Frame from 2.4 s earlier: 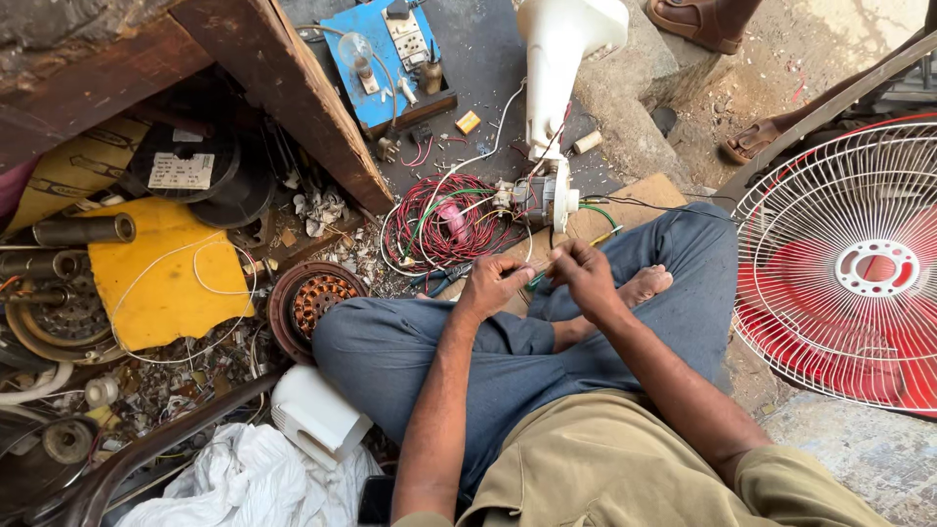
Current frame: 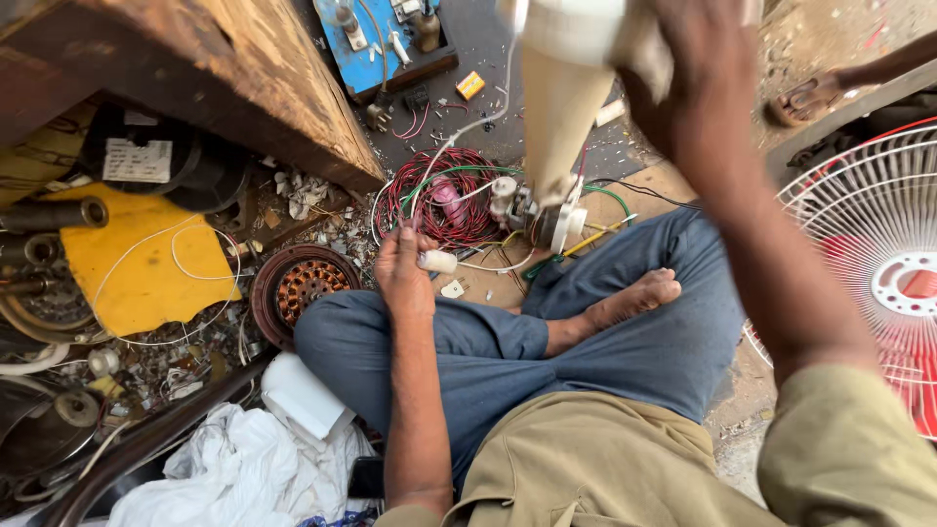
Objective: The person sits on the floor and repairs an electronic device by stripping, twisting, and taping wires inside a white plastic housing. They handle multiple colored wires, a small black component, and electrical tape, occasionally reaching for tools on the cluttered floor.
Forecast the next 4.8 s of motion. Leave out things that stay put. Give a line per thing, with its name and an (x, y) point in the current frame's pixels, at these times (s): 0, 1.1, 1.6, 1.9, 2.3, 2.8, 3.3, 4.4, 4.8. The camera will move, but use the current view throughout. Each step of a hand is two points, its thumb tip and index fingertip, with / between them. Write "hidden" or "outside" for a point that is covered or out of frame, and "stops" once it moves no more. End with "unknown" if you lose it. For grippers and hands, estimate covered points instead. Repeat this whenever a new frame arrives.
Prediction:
white plastic fan base housing: (564, 73) (600, 296) (621, 252) (628, 270) (617, 255) (613, 249) (597, 233) (577, 227) (598, 218)
bunch of colored wires with yellow capacitor: hidden (501, 293) (518, 313) (539, 324) (538, 311) (535, 282) (527, 277) (526, 280) (533, 273)
left hand: (406, 229)/(414, 221) (446, 309)/(438, 303) (524, 372)/(508, 354) (545, 368)/(532, 360) (546, 359)/(538, 351) (559, 345)/(544, 336) (548, 320)/(534, 310) (557, 322)/(543, 315) (570, 318)/(554, 311)
right hand: (629, 101)/(642, 48) (594, 289)/(620, 254) (567, 358)/(556, 364) (575, 365)/(568, 370) (568, 338)/(578, 334) (577, 310)/(586, 320) (584, 319)/(560, 305) (574, 307)/(573, 281) (581, 315)/(585, 289)

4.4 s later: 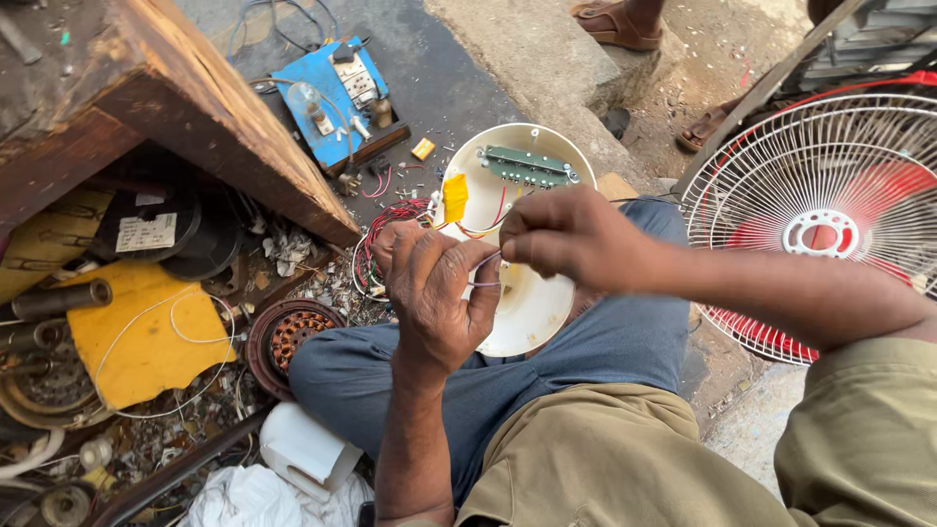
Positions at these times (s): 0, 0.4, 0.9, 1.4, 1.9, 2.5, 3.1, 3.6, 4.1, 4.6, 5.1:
white plastic fan base housing: (520, 220) (519, 212) (521, 213) (517, 214) (509, 235) (519, 239) (512, 222) (525, 246) (494, 238) (508, 200) (516, 202)
bunch of colored wires with yellow capacitor: (471, 231) (474, 222) (481, 223) (478, 224) (471, 228) (490, 225) (470, 230) (482, 242) (470, 236) (530, 233) (541, 231)
left hand: (501, 257)/(487, 249) (508, 249)/(493, 240) (522, 252)/(504, 243) (525, 259)/(510, 241) (413, 286)/(419, 246) (481, 238)/(460, 212) (442, 244)/(434, 233) (447, 241)/(442, 231) (445, 235)/(427, 232) (542, 259)/(536, 237) (542, 259)/(543, 236)
right hand: (514, 249)/(510, 232) (518, 250)/(517, 231) (533, 241)/(536, 237) (529, 251)/(536, 234) (537, 222)/(551, 235) (538, 233)/(559, 244) (541, 233)/(544, 222) (448, 213)/(440, 206) (483, 202)/(483, 188) (564, 247)/(557, 245) (565, 235)/(573, 225)

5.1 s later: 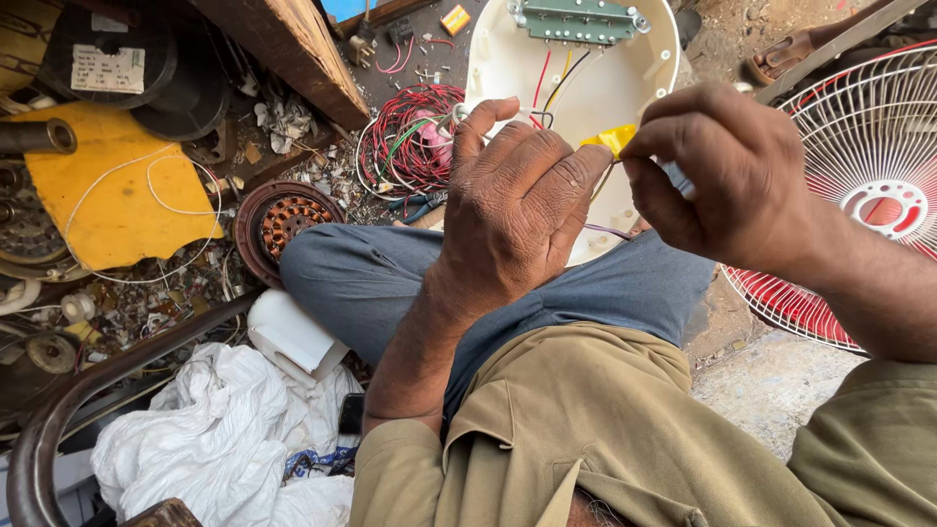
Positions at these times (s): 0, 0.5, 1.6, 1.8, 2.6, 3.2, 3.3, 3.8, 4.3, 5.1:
white plastic fan base housing: (578, 102) (579, 101) (574, 69) (570, 71) (558, 74) (539, 60) (534, 59) (525, 50) (526, 45) (515, 41)
bunch of colored wires with yellow capacitor: (600, 146) (606, 147) (610, 122) (608, 123) (607, 122) (605, 99) (593, 97) (584, 83) (596, 74) (634, 110)
left hand: (595, 182)/(606, 153) (606, 186)/(615, 159) (614, 166)/(624, 141) (618, 170)/(628, 146) (671, 215)/(624, 144) (668, 186)/(627, 124) (677, 202)/(628, 128) (611, 134)/(621, 108) (629, 135)/(639, 108) (636, 112)/(632, 92)
right hand: (625, 156)/(640, 145) (638, 157)/(630, 165) (651, 162)/(641, 132) (636, 167)/(633, 157) (652, 166)/(638, 162) (661, 134)/(666, 124) (666, 125)/(664, 136) (676, 107)/(670, 89) (692, 105)/(680, 102) (666, 171)/(684, 122)

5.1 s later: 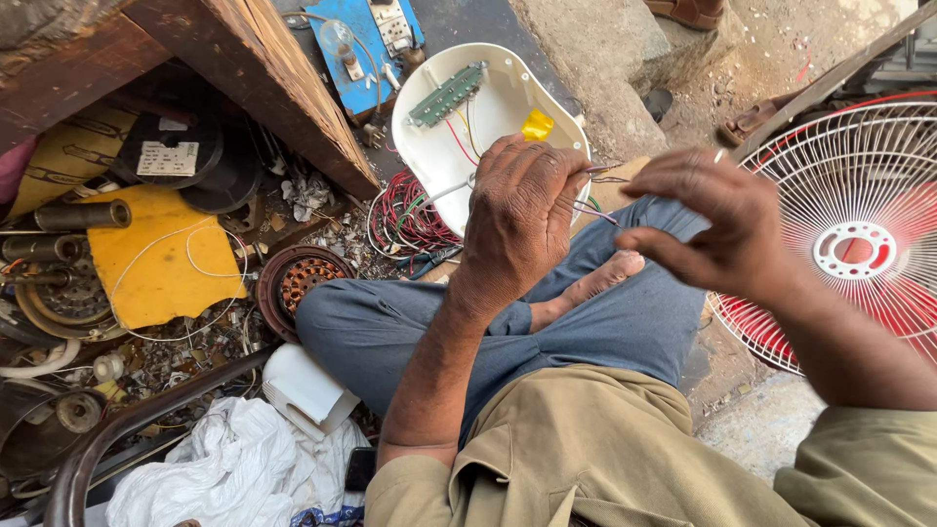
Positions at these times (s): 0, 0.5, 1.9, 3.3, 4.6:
white plastic fan base housing: (486, 129) (491, 128) (484, 127) (482, 125) (503, 119)
bunch of colored wires with yellow capacitor: (586, 176) (595, 176) (581, 175) (586, 162) (571, 151)
left hand: (587, 177)/(582, 162) (599, 186)/(592, 171) (591, 187)/(588, 172) (604, 178)/(600, 165) (624, 183)/(631, 162)
right hand: (621, 223)/(630, 183) (631, 171)/(627, 180) (630, 184)/(615, 170) (617, 175)/(616, 159) (691, 155)/(685, 119)

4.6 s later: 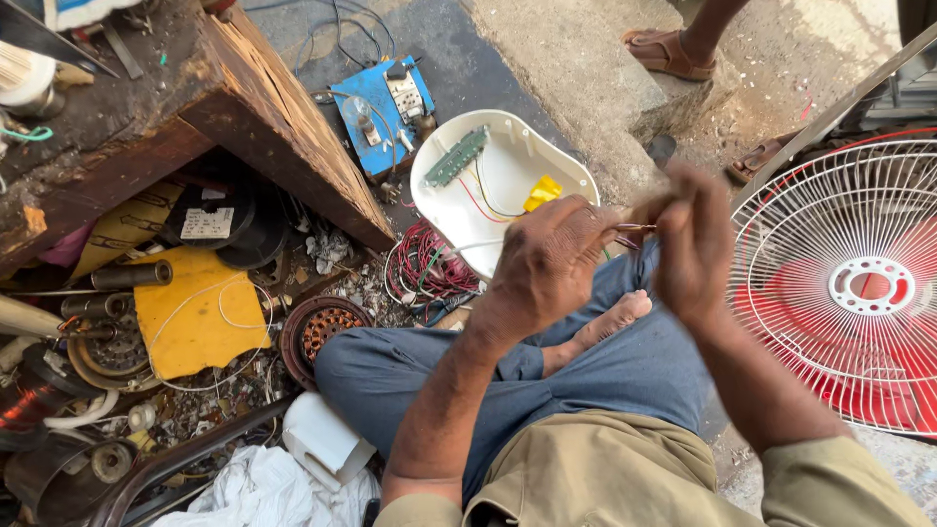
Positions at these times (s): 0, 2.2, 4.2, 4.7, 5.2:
white plastic fan base housing: (498, 183) (616, 214) (532, 155) (575, 134) (566, 150)
left hand: (613, 235)/(617, 217) (731, 229)/(698, 201) (653, 194)/(655, 164) (654, 269)/(659, 240) (624, 276)/(624, 246)
right hand: (676, 207)/(669, 174) (538, 344)/(538, 331) unknown

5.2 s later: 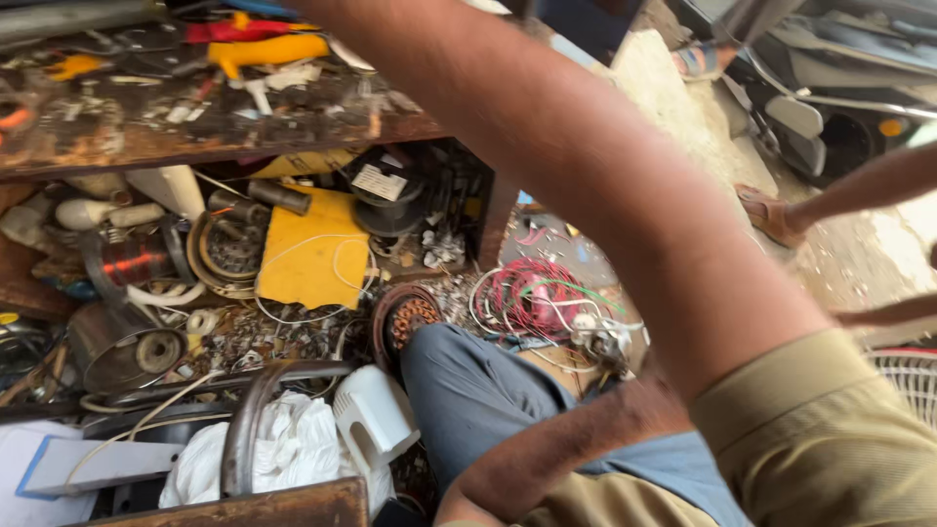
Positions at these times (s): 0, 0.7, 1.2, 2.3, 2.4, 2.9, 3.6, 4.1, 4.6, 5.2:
white plastic fan base housing: (739, 268) (751, 289) (751, 296) (671, 323) (677, 320) (700, 302) (675, 320) (679, 290) (703, 286) (654, 288)
bunch of colored wires with yellow capacitor: hidden (760, 337) (753, 345) (667, 374) (674, 371) (700, 347) (675, 360) (689, 336) (678, 322) (678, 322)
black electrical tape roll: hidden (885, 291) (863, 350) (806, 397) (814, 397) (835, 372) (844, 353) (764, 296) (772, 274) (778, 310)
left hand: (750, 393)/(755, 368) (813, 439)/(810, 382) (825, 421)/(800, 387) (681, 417)/(687, 402) (690, 414)/(695, 395) (756, 419)/(744, 354) (724, 431)/(713, 383) (714, 387)/(704, 337) (731, 354)/(695, 271) (606, 245)/(606, 217)
right hand: (245, 76)/(249, 72) (890, 295)/(884, 237) (908, 373)/(889, 322) (855, 401)/(799, 380) (863, 400)/(802, 379) (876, 409)/(876, 382) (907, 373)/(874, 347) (774, 315)/(769, 286) (799, 282)/(782, 261) (814, 315)/(789, 296)

